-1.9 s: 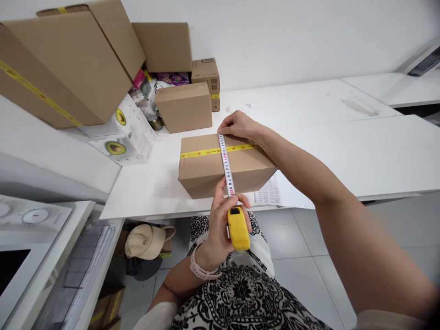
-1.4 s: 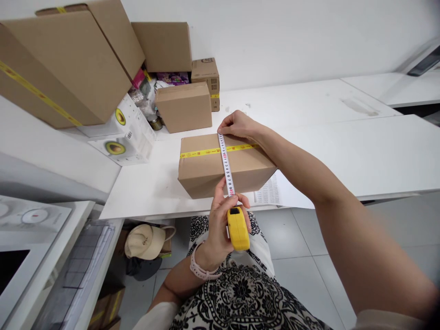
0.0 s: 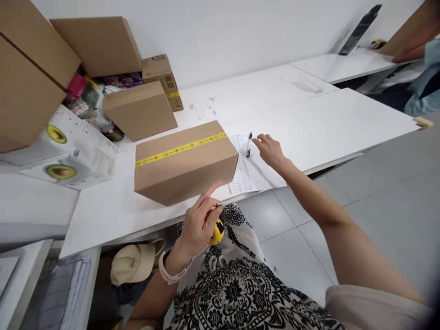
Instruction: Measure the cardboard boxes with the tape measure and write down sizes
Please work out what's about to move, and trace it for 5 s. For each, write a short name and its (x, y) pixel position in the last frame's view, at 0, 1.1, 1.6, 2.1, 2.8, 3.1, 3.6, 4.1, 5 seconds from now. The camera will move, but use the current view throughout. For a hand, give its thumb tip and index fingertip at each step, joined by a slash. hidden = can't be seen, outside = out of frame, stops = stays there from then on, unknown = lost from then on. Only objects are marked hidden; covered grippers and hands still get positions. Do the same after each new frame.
yellow tape measure: (217, 232) (227, 174) (234, 167) hidden hidden hidden hidden hidden hidden
pen with black cap: (249, 145) (253, 125) (260, 126) stops
left hand: (220, 206)/(223, 213) (238, 155)/(237, 164) (239, 149)/(238, 148) (246, 151)/(244, 144) stops
right hand: (262, 145)/(251, 143) (247, 123)/(250, 128) (244, 128)/(246, 132) (244, 131)/(251, 134) (245, 136)/(250, 137) stops

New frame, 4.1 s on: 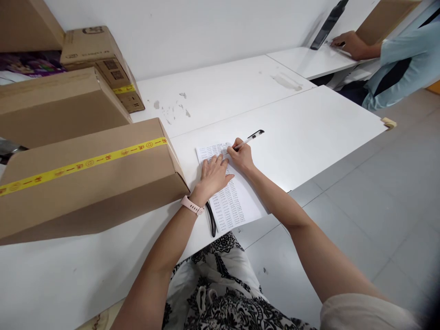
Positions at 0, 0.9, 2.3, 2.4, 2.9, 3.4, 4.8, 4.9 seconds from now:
pen with black cap: (247, 140) (248, 139) (249, 140) (249, 140) (249, 140) (242, 154) (240, 256) (239, 309)
right hand: (230, 149)/(235, 150) (231, 149)/(236, 150) (232, 148)/(237, 150) (232, 148)/(237, 150) (233, 148)/(238, 149) (236, 141)/(233, 142) unknown

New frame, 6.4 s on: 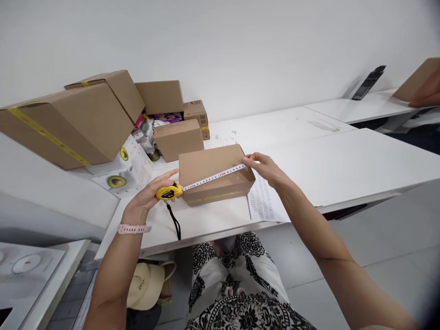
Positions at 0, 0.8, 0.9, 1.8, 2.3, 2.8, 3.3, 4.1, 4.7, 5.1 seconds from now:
yellow tape measure: (169, 192) (161, 173) (161, 172) (166, 171) (168, 172) (168, 172) (169, 165) (238, 235) (230, 227) (228, 228)
right hand: (242, 159)/(252, 165) (240, 151)/(250, 158) (240, 151)/(250, 158) (238, 154)/(248, 158) (238, 154)/(248, 158) (238, 154)/(248, 158) (239, 145)/(250, 151) (206, 145)/(216, 146) (207, 148)/(214, 149) (212, 147)/(216, 150)

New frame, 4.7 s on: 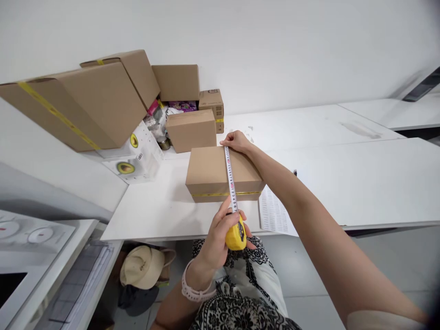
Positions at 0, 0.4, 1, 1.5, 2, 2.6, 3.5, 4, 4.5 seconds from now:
cardboard box with yellow tape stripe: (223, 173) (223, 173) (223, 173) (223, 173) (223, 173) (223, 173) (223, 173) (234, 175) (230, 173)
yellow tape measure: (236, 235) (234, 237) (230, 215) (230, 214) (230, 213) (212, 230) (177, 220) (169, 208) (214, 223)
left hand: (241, 211)/(240, 193) (237, 214)/(234, 195) (232, 201)/(232, 186) (233, 199)/(232, 186) (234, 199)/(231, 186) (223, 225)/(223, 213) (182, 205)/(178, 207) (174, 188)/(174, 192) (223, 202)/(220, 206)
right hand: (220, 143)/(227, 145) (226, 143)/(230, 146) (222, 147)/(228, 145) (222, 147)/(228, 147) (222, 146)/(227, 147) (247, 151)/(251, 154) (265, 198)/(265, 187) (275, 185)/(276, 176) (256, 148)/(240, 143)

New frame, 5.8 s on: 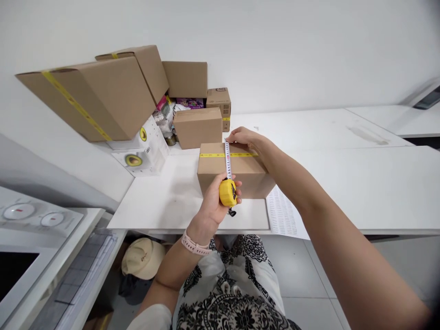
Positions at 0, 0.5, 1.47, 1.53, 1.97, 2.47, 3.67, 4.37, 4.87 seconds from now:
yellow tape measure: (228, 192) (233, 196) (227, 199) (227, 199) (226, 199) (225, 207) (269, 192) hidden hidden
pen with black cap: hidden hidden hidden hidden hidden hidden (298, 185) (309, 171) (314, 167)
left hand: (229, 171)/(233, 176) (233, 175)/(234, 180) (230, 179)/(230, 179) (230, 179)/(230, 179) (231, 179)/(230, 179) (229, 191)/(229, 185) (273, 192)/(277, 175) (283, 193)/(288, 190) (288, 192)/(292, 184)

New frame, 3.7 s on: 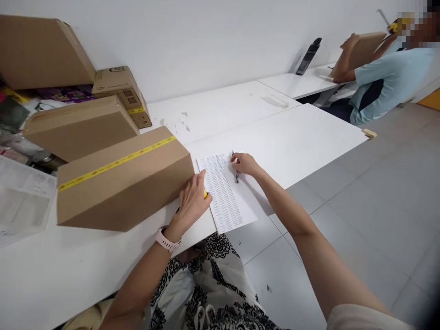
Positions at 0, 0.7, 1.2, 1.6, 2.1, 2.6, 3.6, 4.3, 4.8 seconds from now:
pen with black cap: (235, 169) (237, 153) (241, 147) (244, 151) stops
left hand: (208, 193)/(208, 171) (221, 187)/(225, 180) (225, 183)/(228, 172) stops
right hand: (235, 165)/(232, 162) (229, 143)/(225, 149) (222, 153)/(228, 158) (227, 157)/(234, 160) stops

